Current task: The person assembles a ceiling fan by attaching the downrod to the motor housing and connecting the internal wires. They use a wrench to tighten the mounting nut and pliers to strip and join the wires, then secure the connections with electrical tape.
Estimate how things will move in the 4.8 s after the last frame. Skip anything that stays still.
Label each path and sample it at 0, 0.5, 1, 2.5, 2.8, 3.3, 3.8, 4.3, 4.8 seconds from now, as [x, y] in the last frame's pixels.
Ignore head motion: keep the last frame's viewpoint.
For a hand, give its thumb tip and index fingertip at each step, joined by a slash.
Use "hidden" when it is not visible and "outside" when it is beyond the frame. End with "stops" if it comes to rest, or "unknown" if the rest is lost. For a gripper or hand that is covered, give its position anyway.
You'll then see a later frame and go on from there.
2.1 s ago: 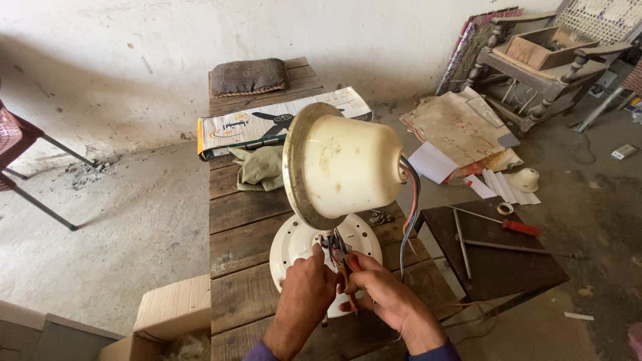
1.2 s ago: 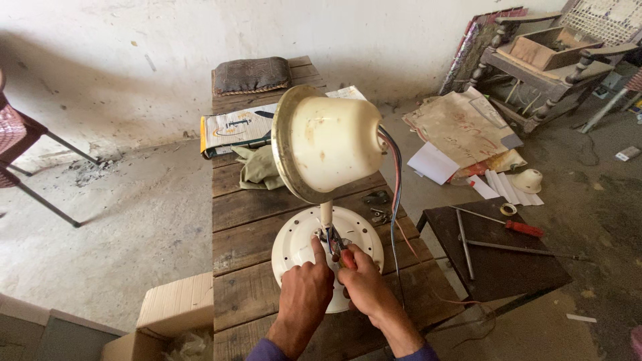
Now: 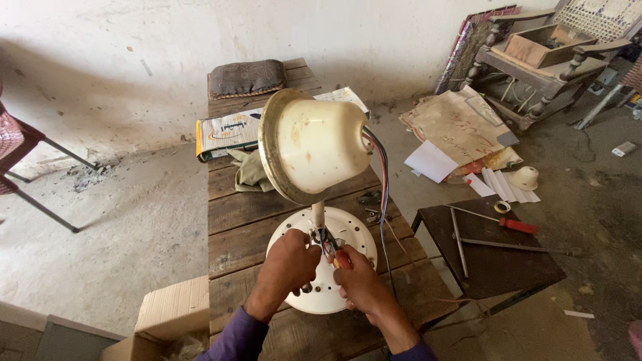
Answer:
fan downrod with cream canopy: [315, 148] [312, 150] [314, 157] [311, 165] [319, 157] [316, 149] [314, 149] [317, 150] [309, 148]
left hand: [314, 249]/[311, 265] [314, 244]/[314, 261] [318, 252]/[318, 261] [321, 288]/[299, 249] [316, 280]/[306, 246] [318, 251]/[313, 253] [319, 229]/[323, 247] [317, 252]/[318, 268] [315, 243]/[316, 260]

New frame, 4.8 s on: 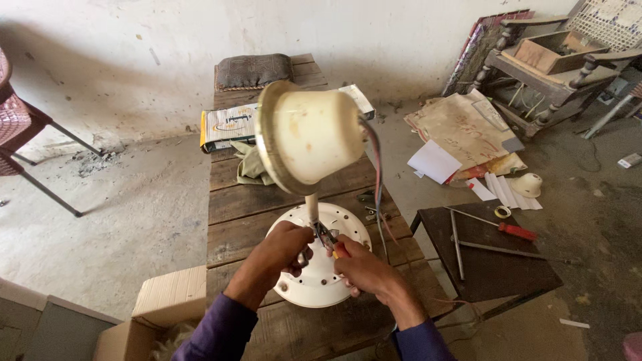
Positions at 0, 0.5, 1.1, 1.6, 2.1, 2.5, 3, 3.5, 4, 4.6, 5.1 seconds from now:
steel wrench: [302, 257] [306, 260] [311, 264] hidden hidden hidden [307, 250] [302, 243] hidden hidden hidden
fan downrod with cream canopy: [310, 139] [302, 138] [305, 144] [330, 135] [334, 136] [314, 140] [315, 139] [313, 137] [311, 146] [319, 138] [316, 139]
left hand: [311, 233]/[312, 250] [322, 238]/[325, 248] [316, 241]/[320, 250] [321, 250]/[316, 250] [324, 263]/[305, 233] [322, 272]/[299, 233] [313, 252]/[320, 254] [310, 227]/[311, 239] [320, 242]/[320, 255] [323, 263]/[302, 236] [324, 273]/[299, 236]
right hand: [338, 268]/[329, 258] [326, 261]/[327, 260] [329, 262]/[327, 262] [333, 268]/[327, 248] [337, 265]/[327, 254] [335, 268]/[330, 255] [332, 268]/[328, 262] [331, 269]/[328, 261] [332, 269]/[327, 261] [339, 270]/[329, 256] [332, 270]/[327, 258]

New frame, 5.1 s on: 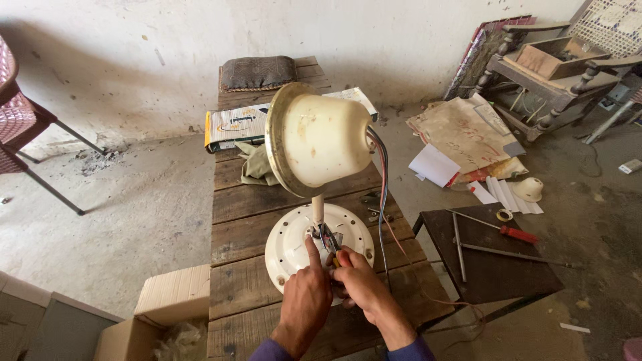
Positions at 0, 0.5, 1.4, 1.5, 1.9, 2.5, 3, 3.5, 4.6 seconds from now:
fan downrod with cream canopy: [319, 142] [321, 141] [319, 142] [321, 142] [333, 155] [344, 161] [318, 151] [313, 141] [317, 134]
left hand: [325, 275]/[301, 238] [314, 254]/[322, 256] [320, 242]/[320, 258] [323, 247]/[322, 260] [329, 264]/[318, 254] [328, 272]/[307, 242] [320, 268]/[308, 243] [316, 225]/[313, 243] [319, 257]/[310, 232]

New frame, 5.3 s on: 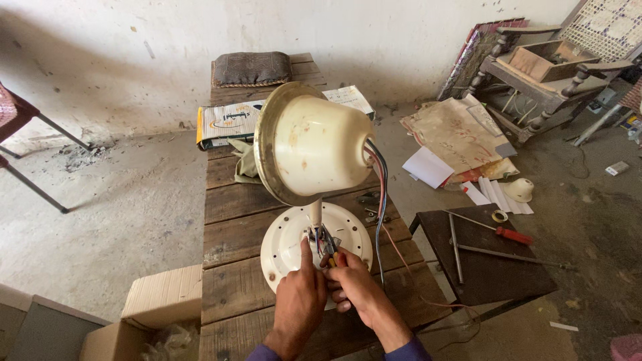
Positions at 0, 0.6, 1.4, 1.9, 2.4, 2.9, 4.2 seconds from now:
pliers with red and yellow handles: [335, 258] [336, 259] [395, 262] [400, 274] [390, 279] [400, 287] [400, 287]
steel wrench: hidden hidden [381, 295] [375, 283] [367, 287] [346, 313] [346, 313]
fan downrod with cream canopy: [314, 146] [315, 136] [316, 134] [316, 134] [316, 134] [328, 131] [325, 137]
left hand: [318, 273]/[299, 238] [313, 274]/[301, 245] [375, 313]/[373, 300] [369, 314]/[365, 308] [364, 316]/[361, 316] [307, 233]/[323, 248] [314, 236]/[316, 250]
right hand: [327, 273]/[325, 267] [324, 270]/[325, 268] [384, 263]/[397, 269] [389, 273]/[410, 270] [383, 259]/[397, 258] [328, 252]/[330, 238] [337, 249]/[329, 233]

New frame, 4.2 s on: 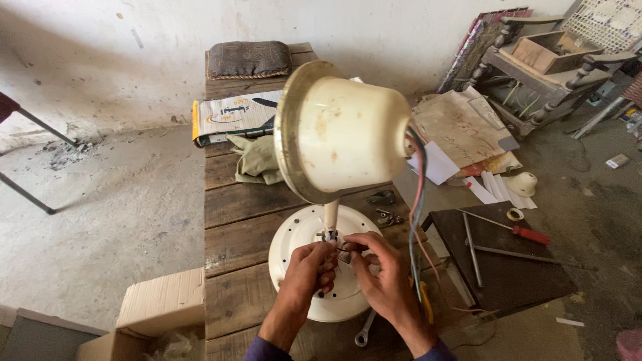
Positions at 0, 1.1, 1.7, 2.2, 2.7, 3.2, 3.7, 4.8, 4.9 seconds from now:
pliers with red and yellow handles: [422, 295] [422, 295] [422, 295] [422, 295] [422, 295] [422, 295] hidden [415, 268] [415, 263]
fan downrod with cream canopy: [341, 135] [344, 129] [343, 129] [340, 132] [359, 123] [349, 124] [353, 125] stops
left hand: [329, 243]/[333, 257] [329, 245]/[343, 248] [335, 246]/[339, 259] [339, 244]/[340, 260] [337, 253]/[342, 232] [334, 244]/[337, 234] [334, 242]/[334, 236] [334, 247]/[339, 233] [330, 244]/[338, 233]
right hand: [355, 255]/[346, 239] [357, 254]/[352, 249] [357, 256]/[356, 249] [353, 255]/[351, 249] [354, 249]/[349, 241] [352, 256]/[348, 248] [383, 264]/[406, 259] [399, 287]/[420, 276] [401, 278]/[415, 283]

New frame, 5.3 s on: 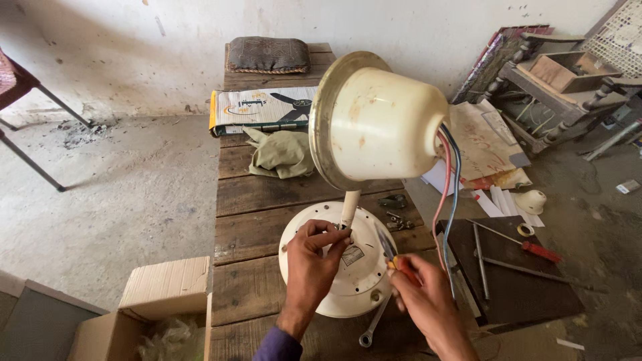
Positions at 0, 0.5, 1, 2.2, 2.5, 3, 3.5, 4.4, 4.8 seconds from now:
pliers with red and yellow handles: [397, 265] [379, 265] [385, 252] [367, 252] stops
fan downrod with cream canopy: [377, 125] [370, 122] [365, 126] [362, 125] [366, 127] [373, 127] [377, 125] [377, 131] [402, 128]
left hand: [348, 242]/[349, 230] [347, 239]/[351, 228] [353, 243]/[352, 233] [346, 249]/[349, 243] [348, 246]/[346, 248] [348, 247]/[348, 245] [348, 250]/[345, 251] [380, 279]/[349, 248] [369, 259]/[343, 247]
right hand: [389, 273]/[389, 271] [374, 272]/[372, 274] [373, 258]/[377, 257] [367, 267]/[375, 251] [365, 266]/[379, 257] [369, 266]/[380, 260] [368, 274]/[373, 257] [359, 268]/[369, 273] [364, 272]/[368, 274]

